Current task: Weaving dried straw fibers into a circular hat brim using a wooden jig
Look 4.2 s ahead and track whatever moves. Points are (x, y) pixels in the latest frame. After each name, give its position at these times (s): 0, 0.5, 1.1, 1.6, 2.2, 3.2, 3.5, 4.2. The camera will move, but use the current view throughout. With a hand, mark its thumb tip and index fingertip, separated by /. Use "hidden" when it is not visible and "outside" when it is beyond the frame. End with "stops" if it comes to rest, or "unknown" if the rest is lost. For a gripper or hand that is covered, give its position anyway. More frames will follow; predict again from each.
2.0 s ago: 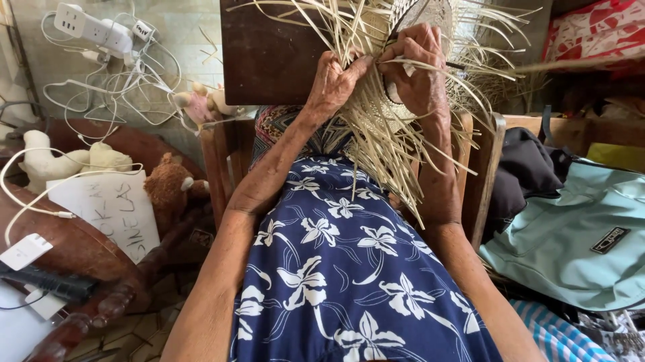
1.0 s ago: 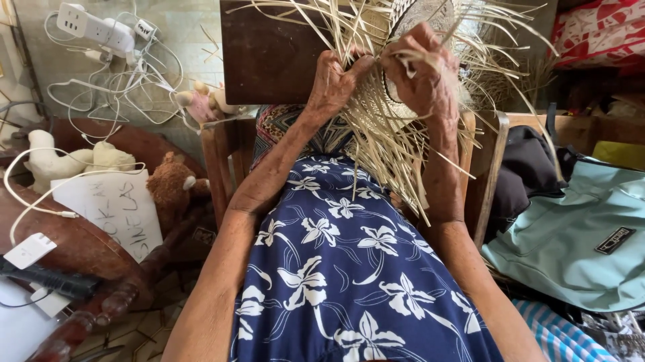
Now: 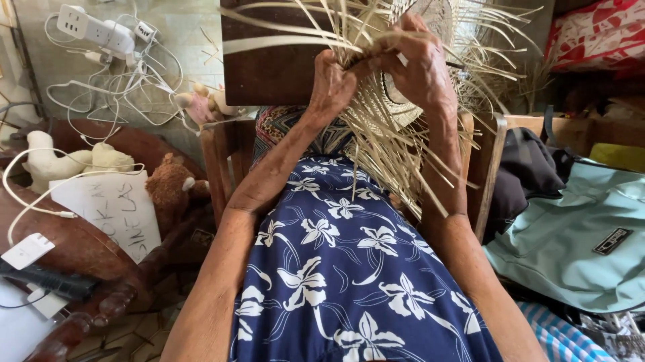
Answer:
left hand: (358, 65)/(359, 59) (373, 53)/(368, 65) (369, 57)/(370, 55) (360, 59)/(346, 41) (373, 59)/(369, 54) (377, 53)/(367, 62) (377, 56)/(359, 54) (356, 55)/(356, 41)
right hand: (376, 52)/(385, 52) (380, 29)/(387, 31) (383, 43)/(383, 45) (393, 62)/(383, 65) (403, 63)/(399, 65) (410, 29)/(395, 33) (391, 125)/(371, 134) (381, 65)/(378, 70)

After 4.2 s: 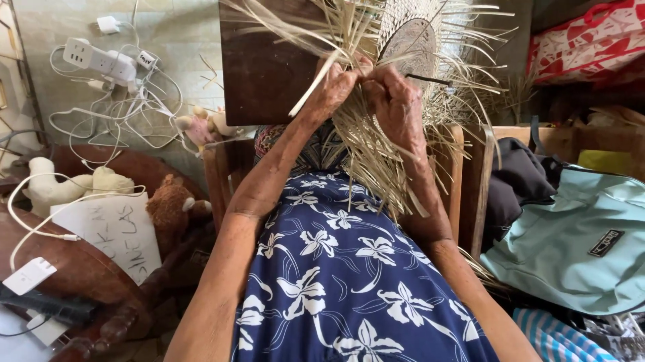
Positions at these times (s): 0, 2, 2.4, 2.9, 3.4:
partly woven straw hat with loose fibers: (382, 88) (370, 93) stops
left hand: (348, 73)/(347, 60) (324, 107)/(325, 116) (318, 113)/(321, 112) (323, 109)/(328, 106) (332, 112)/(316, 94)
right hand: (371, 79)/(369, 84) (364, 75)/(360, 69) (319, 97)/(318, 100) (330, 93)/(340, 105) (324, 83)/(323, 88)

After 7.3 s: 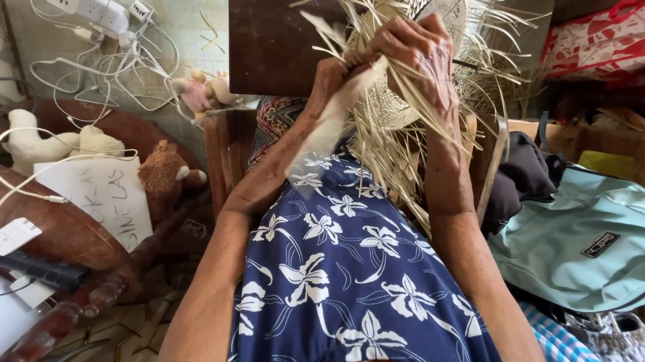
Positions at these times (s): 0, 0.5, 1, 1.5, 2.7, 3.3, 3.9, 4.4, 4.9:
left hand: (369, 64)/(369, 70) (365, 60)/(365, 62) (369, 59)/(372, 53) (366, 56)/(376, 61) (386, 49)/(377, 63) (360, 48)/(367, 36) (383, 43)/(388, 51) (395, 46)/(390, 46) (375, 40)/(375, 23)
right hand: (374, 41)/(379, 42) (369, 58)/(375, 61) (380, 41)/(385, 49) (380, 33)/(388, 41) (394, 28)/(411, 37) (397, 37)/(399, 43) (393, 26)/(408, 34) (402, 27)/(411, 26) (406, 36)/(409, 28)

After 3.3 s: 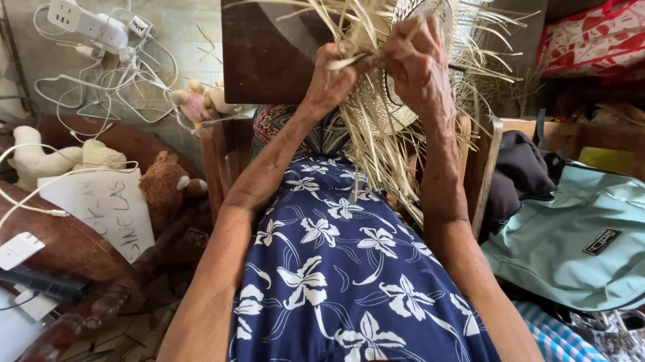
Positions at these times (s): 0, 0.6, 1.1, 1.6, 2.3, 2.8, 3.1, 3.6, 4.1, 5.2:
left hand: (348, 57)/(354, 45) (370, 51)/(375, 59) (381, 54)/(378, 54) (362, 48)/(359, 33) (383, 49)/(374, 47) (382, 48)/(371, 43) (385, 46)/(379, 41) (382, 47)/(373, 43) (384, 44)/(371, 44) (376, 40)/(355, 25)
right hand: (381, 46)/(384, 52) (378, 35)/(393, 42) (387, 36)/(395, 35) (391, 44)/(393, 36) (396, 73)/(389, 88) (411, 46)/(409, 51) (405, 56)/(406, 62) (437, 10)/(439, 2) (398, 40)/(395, 35) (378, 58)/(381, 64)

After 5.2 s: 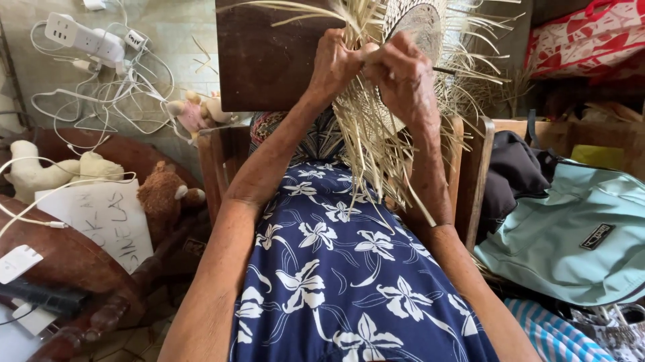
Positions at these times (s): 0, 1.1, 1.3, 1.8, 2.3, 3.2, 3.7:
partly woven straw hat with loose fibers: (383, 79) (374, 80) stops
left hand: (366, 47)/(345, 32) (329, 93)/(327, 93) (329, 96)/(330, 93) (327, 97)/(329, 101) (329, 96)/(330, 91) (324, 98)/(328, 98) (333, 98)/(328, 93)
right hand: (368, 63)/(370, 69) (363, 82)/(363, 80) (377, 78)/(365, 62) (363, 72)/(359, 57) (322, 78)/(328, 77) (322, 95)/(325, 92) (328, 76)/(333, 68)

